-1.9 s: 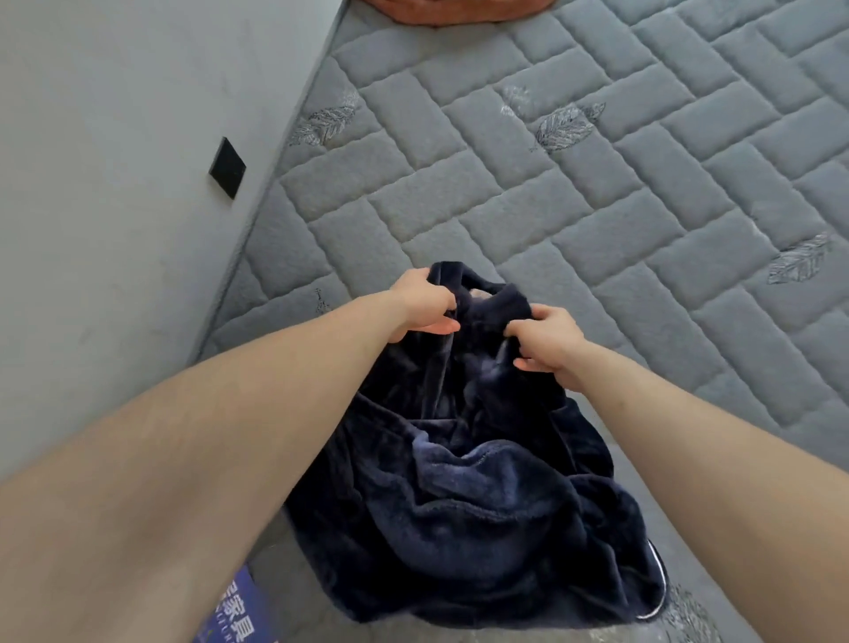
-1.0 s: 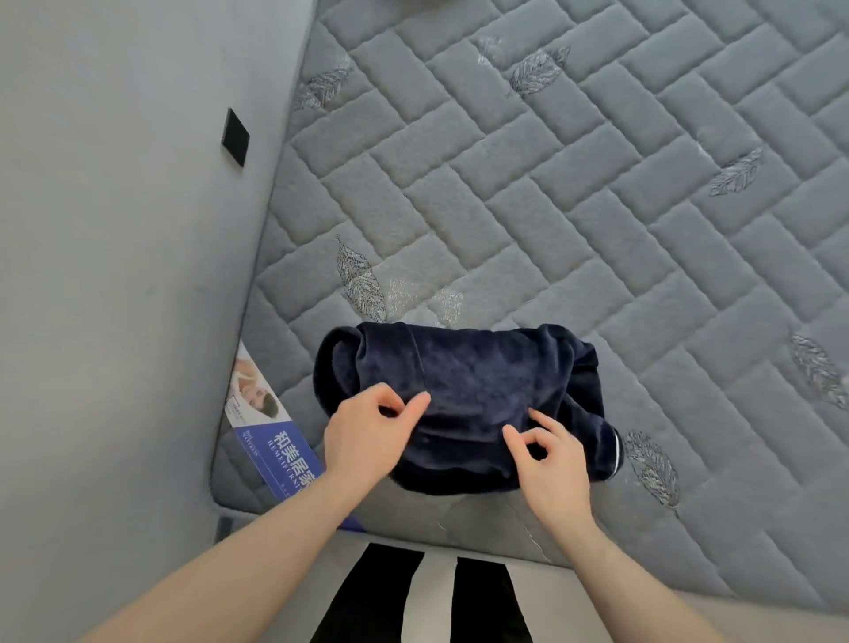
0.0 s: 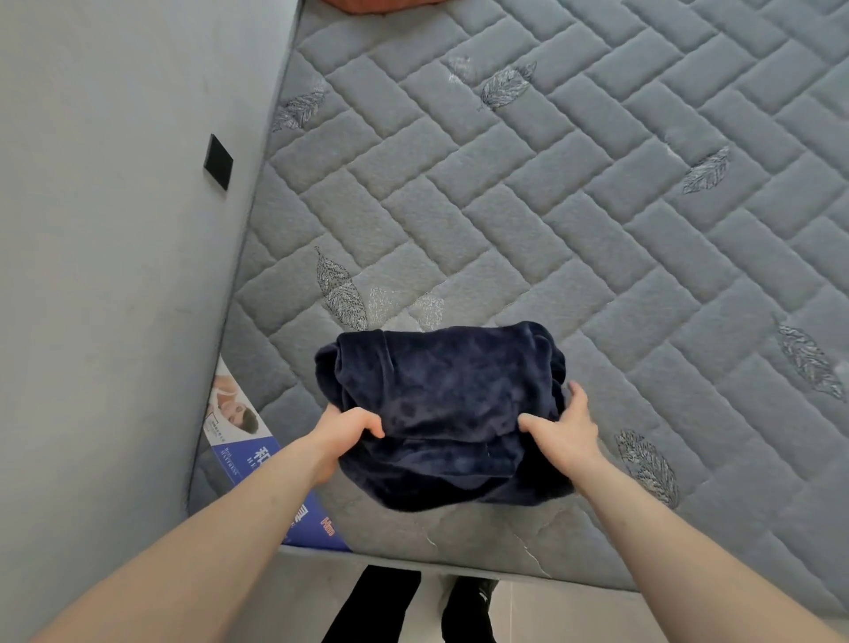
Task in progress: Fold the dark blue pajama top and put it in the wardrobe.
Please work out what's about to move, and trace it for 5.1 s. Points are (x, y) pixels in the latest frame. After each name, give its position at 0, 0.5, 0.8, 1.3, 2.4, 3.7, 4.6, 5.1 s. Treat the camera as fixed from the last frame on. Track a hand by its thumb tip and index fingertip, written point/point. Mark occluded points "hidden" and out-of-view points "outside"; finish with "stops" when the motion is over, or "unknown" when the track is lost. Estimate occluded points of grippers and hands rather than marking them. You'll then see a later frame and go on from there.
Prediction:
dark blue pajama top: (448, 411) (465, 394) (464, 404) (465, 395) hidden hidden hidden hidden
left hand: (381, 436)/(369, 402) (394, 411)/(404, 393) (399, 407)/(385, 384) (411, 386)/(397, 382) unknown
right hand: (515, 428)/(559, 387) (538, 421)/(521, 387) (515, 410)/(535, 380) (509, 402)/(516, 383) unknown

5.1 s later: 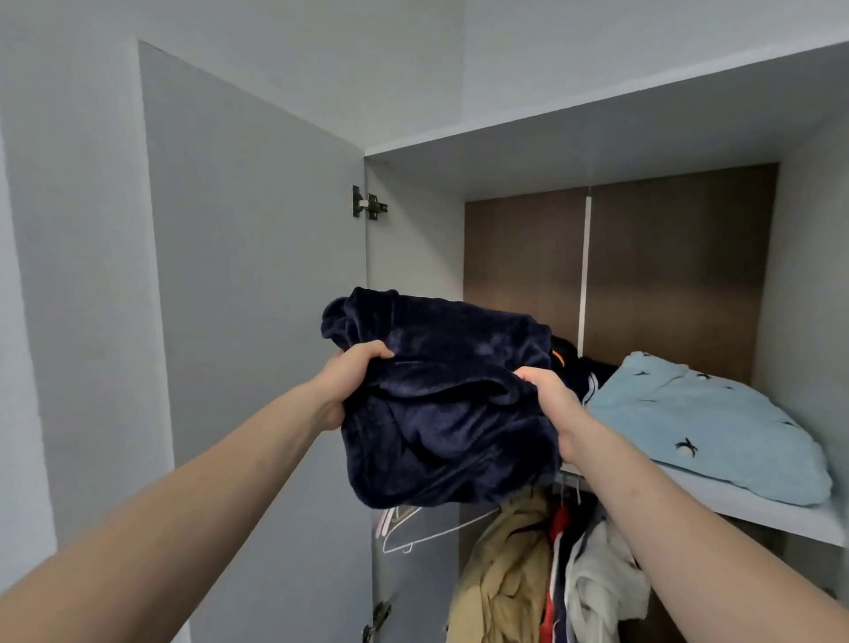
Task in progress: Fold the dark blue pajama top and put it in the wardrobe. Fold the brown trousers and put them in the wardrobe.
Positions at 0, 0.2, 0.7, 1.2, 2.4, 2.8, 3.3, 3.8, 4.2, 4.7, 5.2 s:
dark blue pajama top: (447, 395) (461, 348) (483, 299) (492, 292) (497, 329) (494, 319) (482, 316) (482, 316) hidden hidden hidden
left hand: (397, 353)/(391, 358) (425, 308)/(405, 313) (454, 264)/(439, 273) (464, 270)/(446, 270) (491, 322)/(477, 315) (477, 331)/(468, 321) (421, 389)/(425, 367) (215, 498)/(223, 457) outside unknown
right hand: (507, 385)/(503, 388) (513, 343)/(510, 344) (522, 288)/(532, 291) (518, 279)/(532, 289) (507, 329)/(514, 314) (506, 316)/(514, 302) (461, 383)/(461, 362) (287, 444)/(277, 411) outside unknown

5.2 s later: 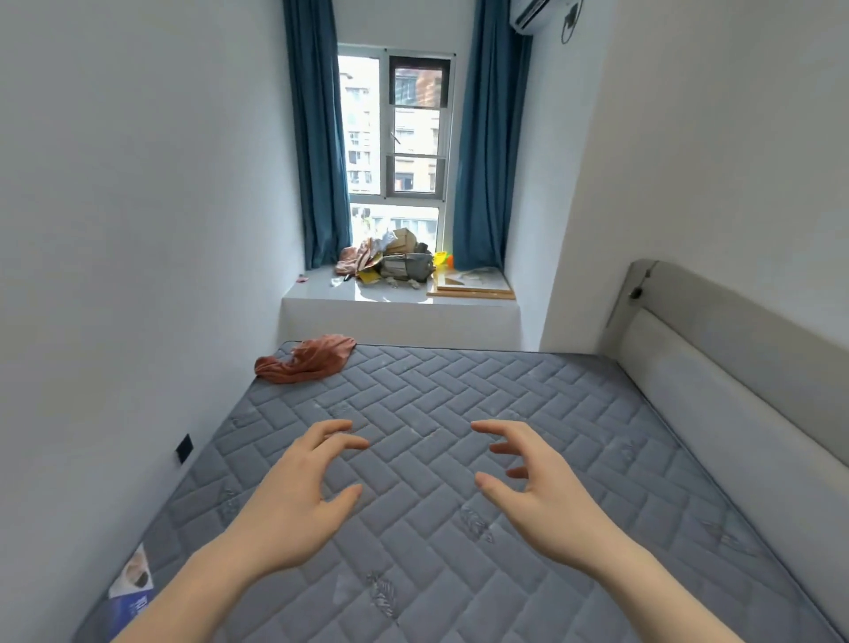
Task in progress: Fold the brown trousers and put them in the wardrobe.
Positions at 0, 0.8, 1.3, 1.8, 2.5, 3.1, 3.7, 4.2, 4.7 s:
brown fleece trousers: (310, 361) (310, 361) (310, 361) (310, 361) (310, 361) (310, 361) (311, 366) (304, 377) (279, 428)
left hand: (361, 486)/(371, 451) (243, 418)/(245, 393) (184, 407)/(187, 388) (183, 430)/(189, 421) (273, 436)/(259, 424) (271, 443)/(261, 428) (271, 445)/(261, 429) (271, 440)/(261, 429) (254, 478)/(256, 463)
right hand: (482, 475)/(473, 430) (336, 387)/(327, 361) (277, 377)/(274, 358) (268, 417)/(279, 404) (296, 448)/(310, 437) (286, 400)/(291, 382) (290, 383)/(293, 382) (283, 417)/(288, 424) (261, 475)/(264, 484)

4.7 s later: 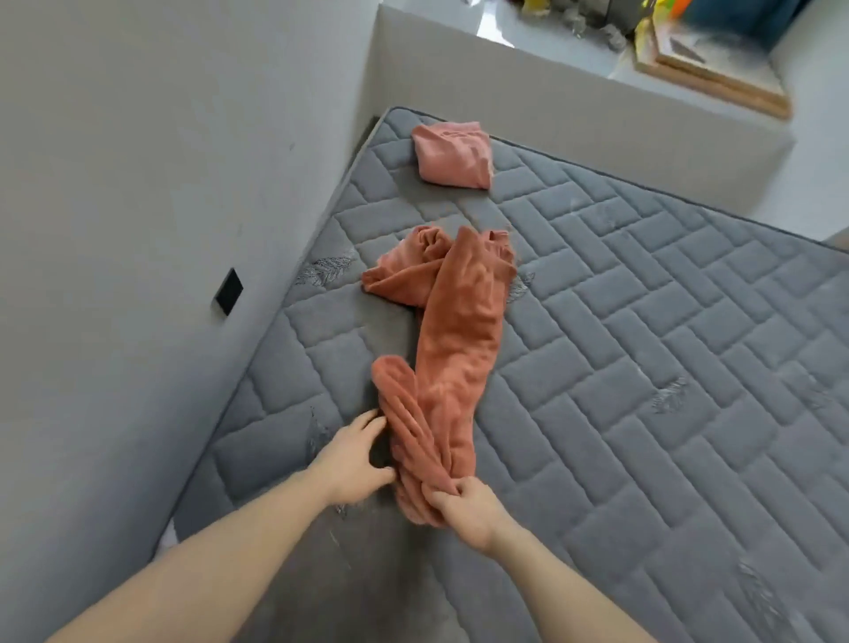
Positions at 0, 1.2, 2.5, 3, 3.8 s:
brown fleece trousers: (448, 358) hidden hidden hidden outside

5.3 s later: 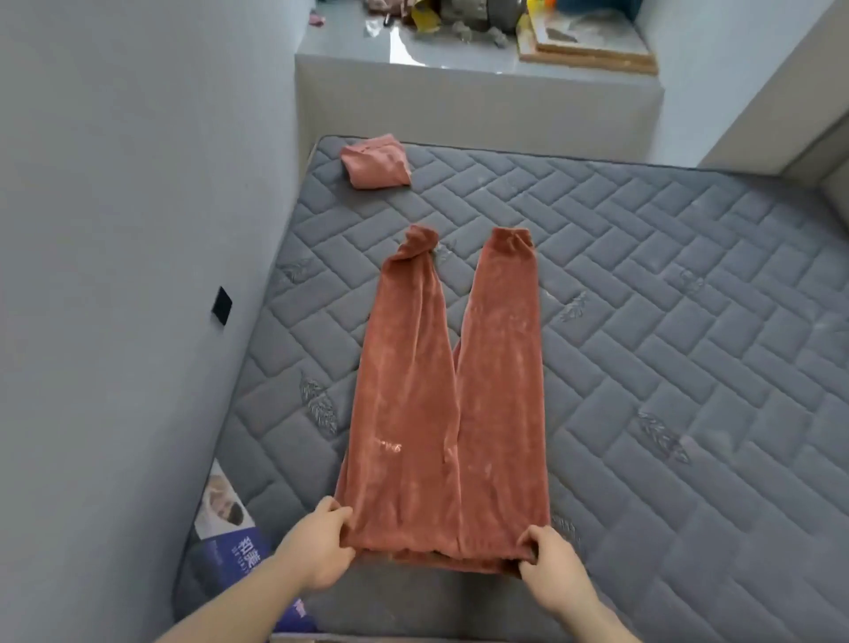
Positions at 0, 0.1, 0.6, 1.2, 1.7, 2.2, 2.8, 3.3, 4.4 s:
brown fleece trousers: (454, 418) (452, 425) (450, 420) (486, 412) (480, 405) (490, 396) (485, 366) (492, 344) (498, 337)
left hand: (357, 548)/(351, 537) (354, 574)/(356, 557) (388, 546)/(376, 533) (492, 573)/(511, 547) (419, 449)/(422, 429) (426, 401)/(410, 372) (442, 368)/(405, 325) (440, 359)/(398, 320) (438, 355)/(398, 319)
right hand: (526, 565)/(516, 553) (517, 584)/(510, 570) (495, 607)/(491, 578) (558, 554)/(551, 540) (482, 446)/(490, 440) (536, 438)/(535, 442) (481, 332)/(494, 326) (522, 339)/(527, 334) (518, 289)/(526, 298)

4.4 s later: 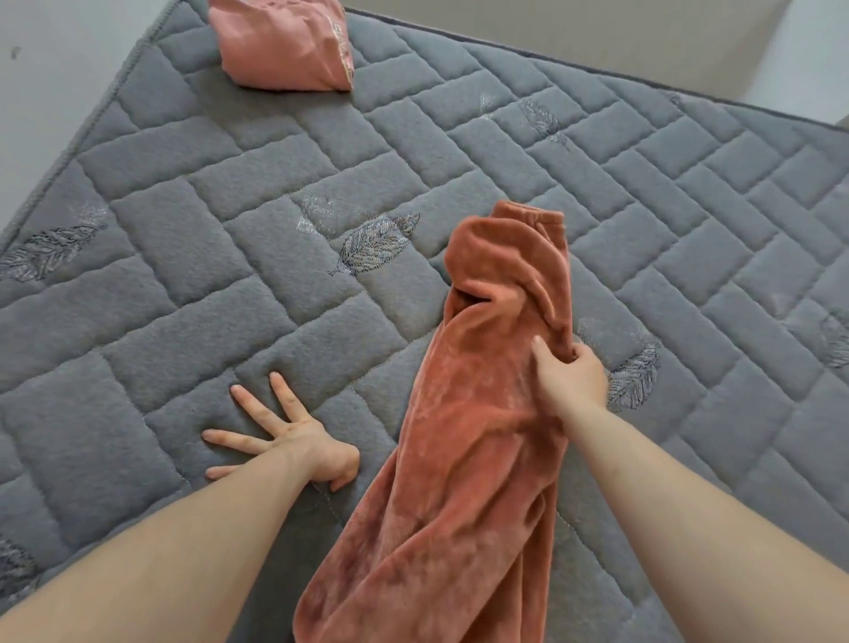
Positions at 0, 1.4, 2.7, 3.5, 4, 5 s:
brown fleece trousers: (478, 431) (467, 451) outside outside (475, 591) outside
left hand: (337, 482)/(260, 385) (336, 482)/(263, 382) outside outside outside outside
right hand: (533, 337)/(545, 352) (479, 540)/(527, 512) outside outside outside outside

